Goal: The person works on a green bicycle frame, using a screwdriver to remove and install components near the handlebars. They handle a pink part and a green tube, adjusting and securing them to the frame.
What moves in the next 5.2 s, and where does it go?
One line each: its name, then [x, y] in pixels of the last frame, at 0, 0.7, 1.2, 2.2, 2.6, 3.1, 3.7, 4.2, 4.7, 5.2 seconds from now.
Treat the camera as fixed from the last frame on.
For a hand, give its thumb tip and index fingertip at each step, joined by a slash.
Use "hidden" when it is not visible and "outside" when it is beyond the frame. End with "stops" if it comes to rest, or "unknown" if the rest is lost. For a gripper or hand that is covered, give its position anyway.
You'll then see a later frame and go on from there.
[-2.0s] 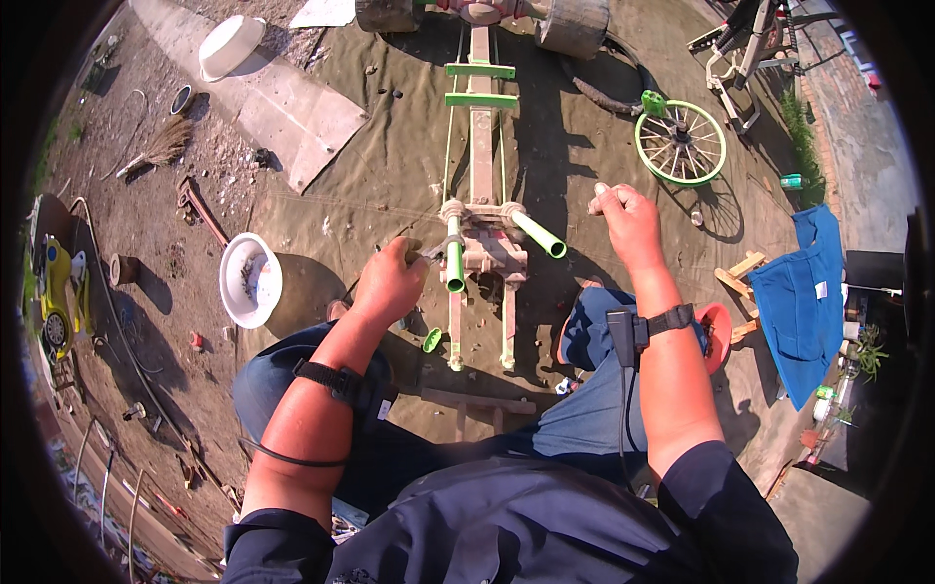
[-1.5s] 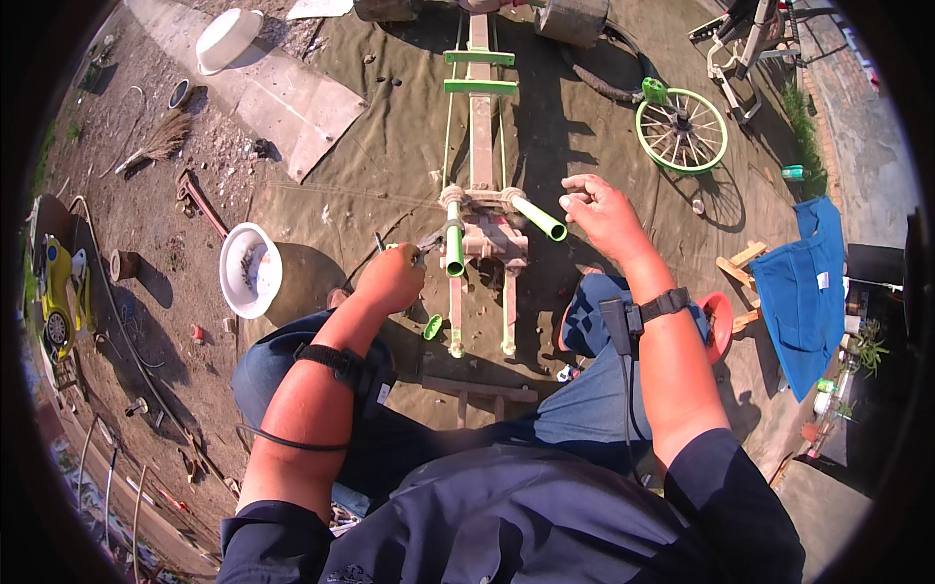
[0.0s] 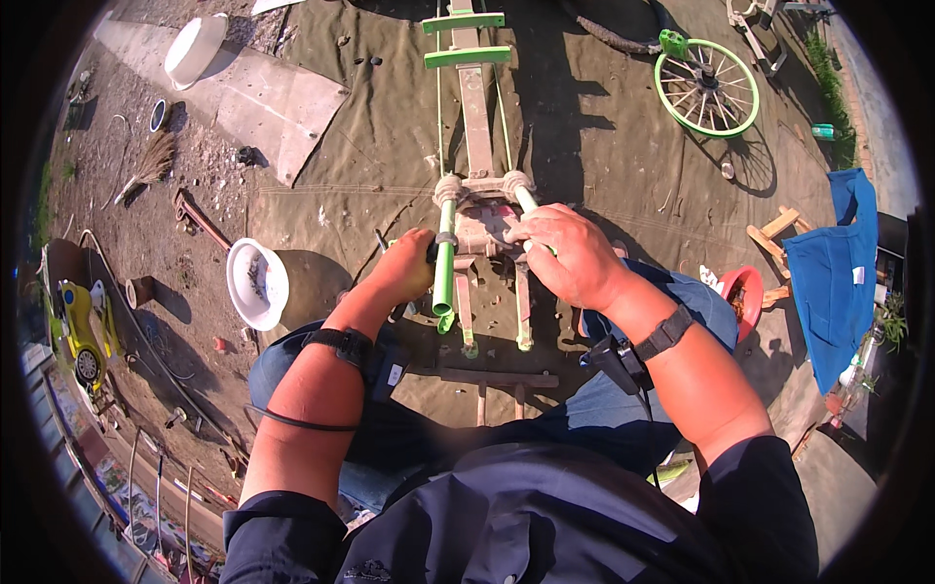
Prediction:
dark gray bicycle brake lever: [435, 247] [434, 276] [432, 291] [429, 292] [434, 295] [426, 288] [433, 296] [421, 288] [428, 302] [421, 297]
left hand: [440, 263]/[432, 248] [428, 294]/[426, 282] [428, 313]/[425, 290] [429, 318]/[424, 295] [441, 320]/[445, 300] [413, 313]/[417, 292] [451, 314]/[453, 293] [398, 308]/[411, 287] [445, 325]/[450, 296] [432, 320]/[440, 300]
right hand: [538, 247]/[520, 238] [539, 245]/[520, 237] [541, 235]/[524, 231] [539, 234]/[523, 230] [537, 234]/[521, 232] [531, 238]/[518, 230] [528, 236]/[515, 229] [529, 236]/[515, 232] [523, 232]/[511, 228] [515, 230]/[508, 231]

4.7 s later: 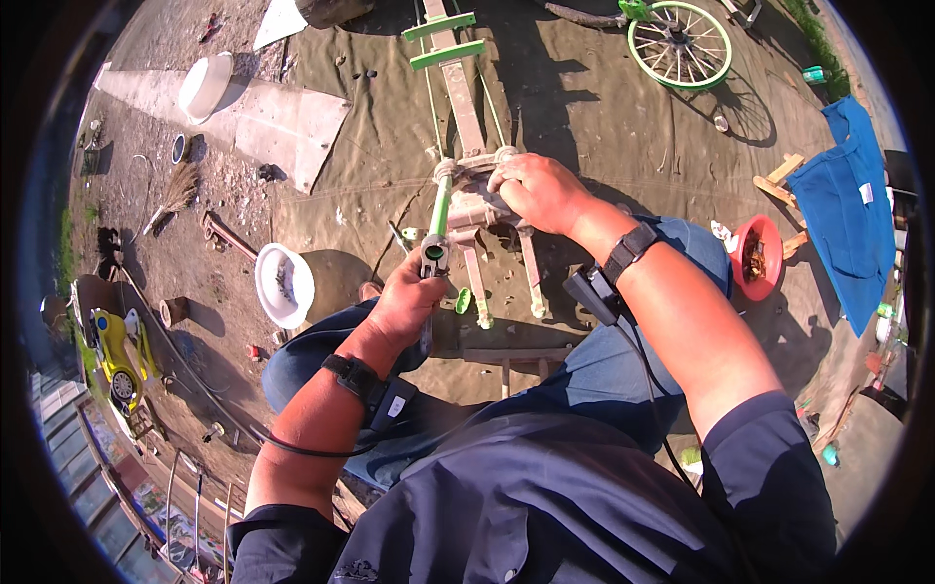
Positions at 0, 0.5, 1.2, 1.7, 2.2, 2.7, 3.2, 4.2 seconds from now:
dark gray bicycle brake lever: [431, 263] [425, 260] [431, 267] [279, 296] [224, 311] [302, 283] [413, 274] [436, 345]
left hand: [449, 282]/[451, 256] [436, 280]/[444, 262] [455, 288]/[455, 270] [301, 310]/[289, 279] [234, 331]/[195, 304] [307, 314]/[270, 272] [379, 326]/[360, 279] [382, 358]/[350, 343]
right hand: [507, 185]/[499, 187] [500, 185]/[498, 191] [501, 183]/[499, 190] [505, 176]/[497, 180] [520, 174]/[508, 180] [476, 222]/[472, 153] [440, 308]/[416, 256] [469, 312]/[432, 259]

